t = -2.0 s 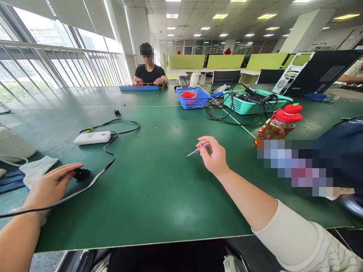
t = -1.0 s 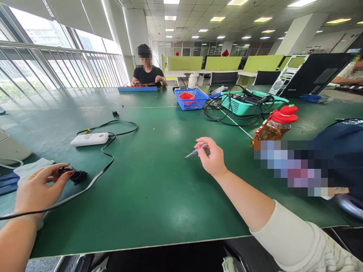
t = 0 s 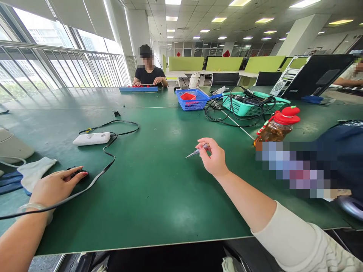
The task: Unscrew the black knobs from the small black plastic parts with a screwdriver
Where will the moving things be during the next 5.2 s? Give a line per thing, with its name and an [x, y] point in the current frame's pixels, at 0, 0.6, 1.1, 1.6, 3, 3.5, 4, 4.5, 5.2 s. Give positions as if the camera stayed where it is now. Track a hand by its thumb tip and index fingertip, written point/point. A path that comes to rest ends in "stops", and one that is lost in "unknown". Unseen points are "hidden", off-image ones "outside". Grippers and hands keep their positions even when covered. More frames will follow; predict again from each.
small screwdriver with clear handle: [198, 150] [198, 151] [198, 150] [198, 151] [184, 159] [189, 153] [189, 155] [185, 173] [183, 173]
black plastic square housing: [82, 175] [81, 177] [80, 175] [81, 174] [176, 169] [176, 160] stops
black plastic bracket clip: [71, 172] [61, 164] [77, 172] [77, 175] hidden hidden [170, 158] stops
left hand: [84, 169]/[80, 170] [66, 166]/[64, 160] [82, 172]/[83, 165] [79, 176]/[84, 167] [176, 169]/[180, 167] [177, 161]/[181, 154] [177, 162]/[178, 156] stops
right hand: [201, 147]/[198, 142] [201, 147]/[198, 142] [201, 147]/[198, 142] [201, 147]/[198, 142] [183, 162]/[176, 162] [186, 154]/[180, 153] [182, 159]/[185, 158] [176, 181]/[188, 181] [176, 179]/[186, 180]

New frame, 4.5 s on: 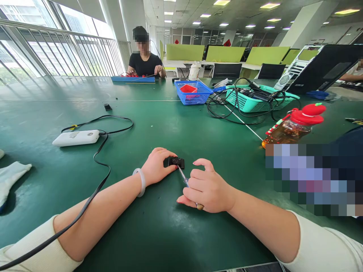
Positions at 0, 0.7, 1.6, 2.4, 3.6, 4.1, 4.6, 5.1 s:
right hand: [178, 198]/[192, 197] [177, 193]/[189, 192] [182, 195]/[192, 196] [181, 194]/[192, 195] [180, 192]/[192, 194] [180, 192]/[192, 194] [181, 191]/[191, 193] [184, 188]/[193, 193]

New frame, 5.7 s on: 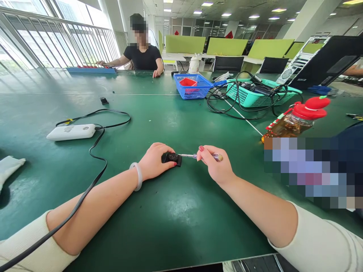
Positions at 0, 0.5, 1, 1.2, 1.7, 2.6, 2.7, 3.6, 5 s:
small screwdriver with clear handle: [200, 156] [200, 155] [200, 151] [199, 147] [201, 149] [199, 146] [198, 146] [196, 146] [200, 147]
right hand: [199, 145]/[200, 163] [204, 141]/[203, 160] [206, 138]/[202, 153] [206, 139]/[199, 147] [207, 140]/[202, 148] [204, 136]/[204, 134] [204, 135]/[205, 132] [201, 138]/[202, 140] [207, 138]/[208, 140]

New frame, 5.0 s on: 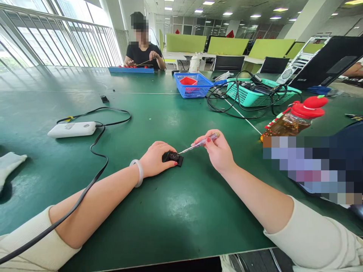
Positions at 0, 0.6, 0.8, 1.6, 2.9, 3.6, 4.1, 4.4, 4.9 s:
small screwdriver with clear handle: [199, 144] [197, 144] [196, 146] [198, 144] [195, 146] [199, 147] [199, 145] [200, 155] [183, 177]
right hand: [206, 136]/[207, 137] [201, 133]/[204, 138] [199, 135]/[203, 139] [204, 133]/[208, 138] [200, 138]/[202, 140] [203, 134]/[206, 139] [205, 138]/[207, 139] [203, 154]/[203, 153] [185, 184]/[181, 189]

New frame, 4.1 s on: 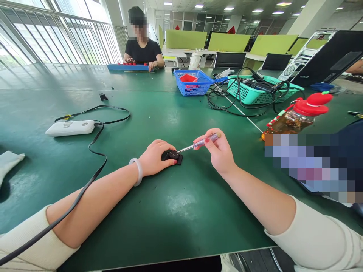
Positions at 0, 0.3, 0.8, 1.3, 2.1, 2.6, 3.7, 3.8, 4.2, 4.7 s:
small screwdriver with clear handle: [199, 144] [200, 154] [183, 176] [180, 173] [203, 154] [197, 149] [197, 156] [197, 156] [190, 158] [195, 150]
right hand: [205, 136]/[207, 137] [203, 153]/[203, 152] [185, 183]/[181, 188] [184, 184]/[179, 190] [200, 153]/[200, 152] [193, 149]/[197, 147] [195, 156]/[194, 155] [196, 158]/[194, 155] [187, 160]/[186, 159] [194, 149]/[192, 150]

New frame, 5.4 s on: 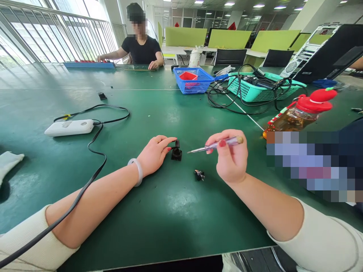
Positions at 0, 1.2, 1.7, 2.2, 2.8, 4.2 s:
small screwdriver with clear handle: [217, 145] [208, 145] [207, 147] stops
black plastic square housing: [176, 154] [176, 154] [176, 154] [176, 154] [176, 154] [40, 176]
black plastic bracket clip: [174, 144] hidden hidden hidden [21, 188] hidden
black knob insert with metal pins: [199, 175] [181, 164] [170, 209] [92, 186] [14, 163] hidden
left hand: [168, 146]/[176, 139] [183, 176]/[186, 156] [170, 201]/[177, 193] [68, 173]/[74, 165] [26, 158]/[32, 153] [38, 165]/[41, 163]
right hand: [219, 140]/[217, 141] [217, 129]/[212, 133] [213, 128]/[210, 134] [211, 128]/[209, 134] stops

